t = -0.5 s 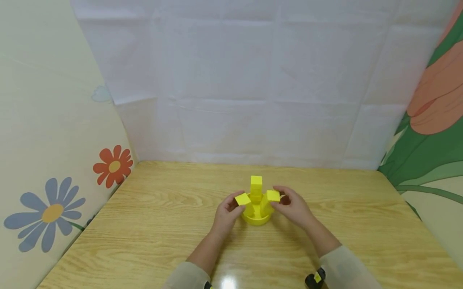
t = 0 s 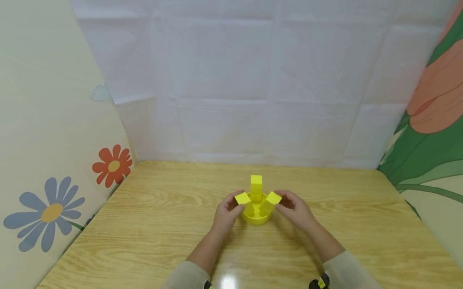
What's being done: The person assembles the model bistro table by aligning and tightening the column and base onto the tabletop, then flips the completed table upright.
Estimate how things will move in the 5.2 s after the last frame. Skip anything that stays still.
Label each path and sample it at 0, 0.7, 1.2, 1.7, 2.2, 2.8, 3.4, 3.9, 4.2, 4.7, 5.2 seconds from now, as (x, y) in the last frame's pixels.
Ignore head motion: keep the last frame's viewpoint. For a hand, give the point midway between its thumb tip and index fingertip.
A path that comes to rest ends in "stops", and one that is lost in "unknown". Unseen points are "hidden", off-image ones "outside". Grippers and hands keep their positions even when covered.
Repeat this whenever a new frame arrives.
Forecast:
yellow square table leg: (271, 202) (267, 204) (262, 202) (261, 199) (263, 198) (265, 197) (266, 198) (268, 198) (269, 200) stops
right hand: (259, 197) (254, 199) (248, 199) (244, 194) (249, 193) (248, 191) (249, 190) (257, 193) (256, 193) (261, 195) (255, 196)

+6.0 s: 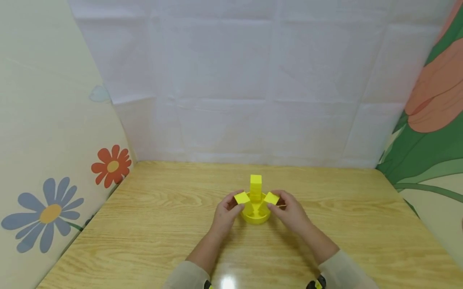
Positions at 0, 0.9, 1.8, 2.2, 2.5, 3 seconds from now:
yellow round tabletop with attached legs: (255, 213) (255, 213) (250, 200) (250, 195) (254, 195) (260, 197)
yellow square table leg: (269, 202) (270, 203) (273, 202) (266, 212) (255, 221) (253, 224)
left hand: (229, 196) (226, 195) (233, 196) (234, 190) (239, 191) (243, 193)
right hand: (254, 197) (253, 202) (258, 198) (265, 179) (249, 182) (252, 189)

